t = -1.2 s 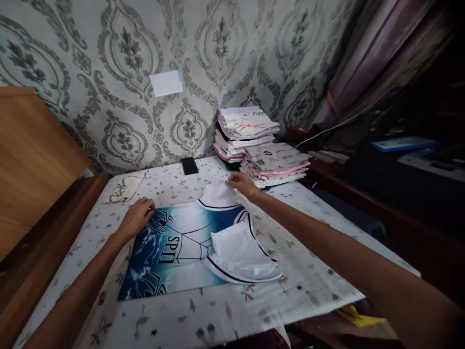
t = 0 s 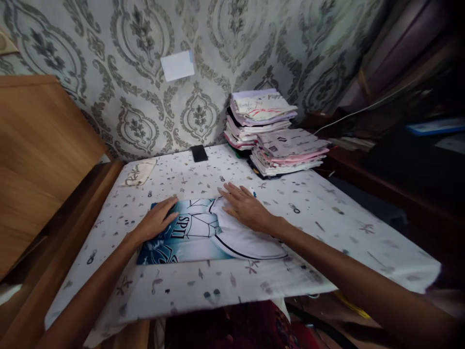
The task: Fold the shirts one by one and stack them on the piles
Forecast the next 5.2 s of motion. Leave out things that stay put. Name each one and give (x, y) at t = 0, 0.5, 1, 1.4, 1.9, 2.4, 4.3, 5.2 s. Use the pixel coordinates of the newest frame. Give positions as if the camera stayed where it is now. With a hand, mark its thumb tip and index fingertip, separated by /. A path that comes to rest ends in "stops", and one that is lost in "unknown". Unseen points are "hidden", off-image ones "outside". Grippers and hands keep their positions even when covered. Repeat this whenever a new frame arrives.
blue and white spider-print shirt: (207, 231) (209, 229) (209, 230) (212, 229) (220, 225) (227, 225) (236, 224) (246, 222)
left hand: (177, 213)/(179, 202) (167, 209)/(169, 199) (152, 203)/(150, 204) (155, 206)/(152, 206) (181, 194)/(179, 189) (201, 196)/(201, 196) (211, 204)/(203, 204) (227, 207)/(230, 202)
right hand: (227, 206)/(222, 193) (234, 201)/(230, 190) (167, 261)/(168, 255) (151, 258)/(145, 258) (186, 250)/(194, 247) (199, 242)/(205, 250) unknown

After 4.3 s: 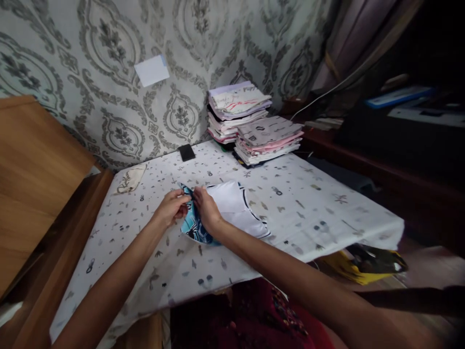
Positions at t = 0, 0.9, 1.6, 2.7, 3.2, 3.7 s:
blue and white spider-print shirt: (222, 212) (241, 210) (230, 213) (281, 156) (288, 116) (246, 86)
left hand: (196, 198)/(190, 199) (213, 198)/(216, 194) (195, 203)/(206, 198) (235, 148)/(228, 154) (250, 127)/(244, 122) (232, 80)/(227, 72)

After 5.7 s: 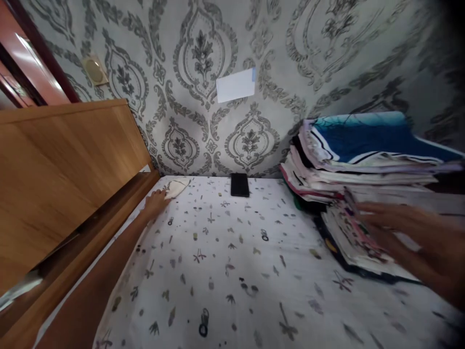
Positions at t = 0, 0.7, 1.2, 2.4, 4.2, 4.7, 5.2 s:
cream shirt with gray lettering: (175, 188) (230, 295) (200, 291) (217, 330) (236, 312) (234, 328) (241, 299)
left hand: (172, 198)/(171, 197) (178, 313)/(178, 308) (153, 278)/(152, 278) (97, 259)/(112, 246) (164, 283)/(172, 283) (181, 220)/(183, 221) (196, 206)/(197, 206)

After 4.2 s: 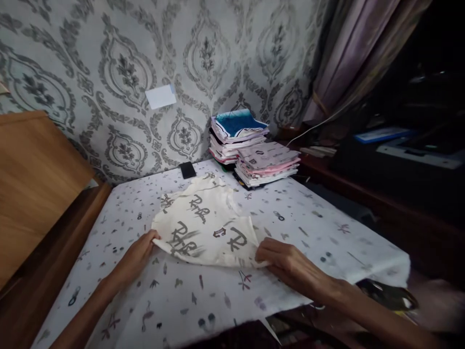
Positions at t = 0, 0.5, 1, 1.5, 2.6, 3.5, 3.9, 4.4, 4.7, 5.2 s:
cream shirt with gray lettering: (203, 225) (204, 231) (209, 233) (212, 230) (202, 231) (209, 235) (209, 237) (209, 239) (208, 236) (210, 241)
left hand: (155, 241)/(160, 242) (152, 205)/(153, 207) (161, 194)/(161, 194) (191, 201)/(186, 194) (175, 273)/(182, 271) (196, 234)/(191, 217) (182, 206)/(177, 197) (170, 196)/(170, 191) (167, 193)/(168, 195) (166, 211)/(168, 215)
right hand: (266, 253)/(260, 268) (264, 275)/(255, 272) (215, 178)/(219, 177) (217, 173)/(217, 174) (233, 282)/(218, 268) (231, 230)/(227, 218) (213, 201)/(216, 191) (215, 176)/(219, 177) (210, 174)/(211, 173) (233, 201)/(226, 200)

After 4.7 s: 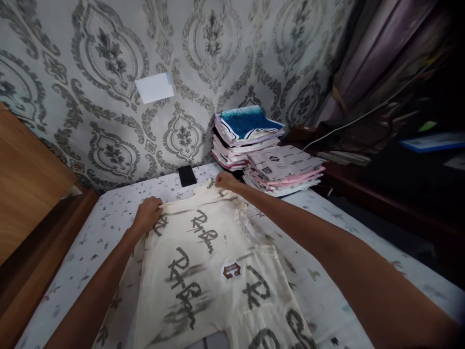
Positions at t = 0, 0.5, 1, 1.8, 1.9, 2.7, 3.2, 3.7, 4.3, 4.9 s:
cream shirt with gray lettering: (211, 264) (213, 277) (214, 277) (212, 277) (213, 278) (209, 271) (213, 280) (213, 284) (205, 249) (203, 247)
left hand: (160, 208)/(161, 209) (157, 235)/(161, 239) (156, 239)/(160, 241) (168, 233)/(157, 219) (161, 234)/(151, 219) (157, 237)/(147, 222) (148, 337)/(152, 294) outside/(147, 345) (150, 280)/(150, 274) (153, 277)/(151, 277)
right hand: (212, 183)/(214, 180) (243, 222)/(234, 221) (248, 230)/(237, 230) (217, 218)/(218, 203) (217, 218)/(219, 202) (229, 263)/(217, 240) outside outside (253, 232)/(252, 232) (253, 237)/(243, 237)

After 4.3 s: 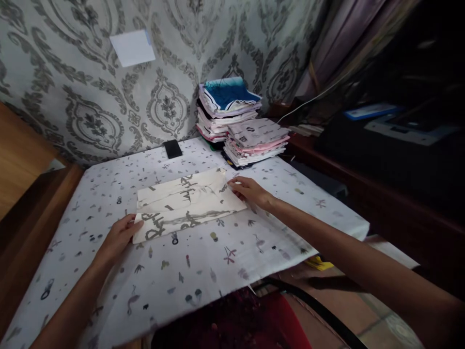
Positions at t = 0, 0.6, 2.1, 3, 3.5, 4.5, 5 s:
left hand: (146, 221)/(145, 221) (148, 218)/(146, 222) (149, 213)/(148, 216) (167, 216)/(162, 199) (184, 201)/(176, 188) (156, 202)/(147, 191) (136, 189)/(136, 189)
right hand: (228, 185)/(228, 187) (228, 189)/(221, 191) (214, 183)/(208, 179) (199, 200)/(197, 187) (184, 197)/(181, 186) (204, 180)/(210, 172) (142, 243)/(146, 230)

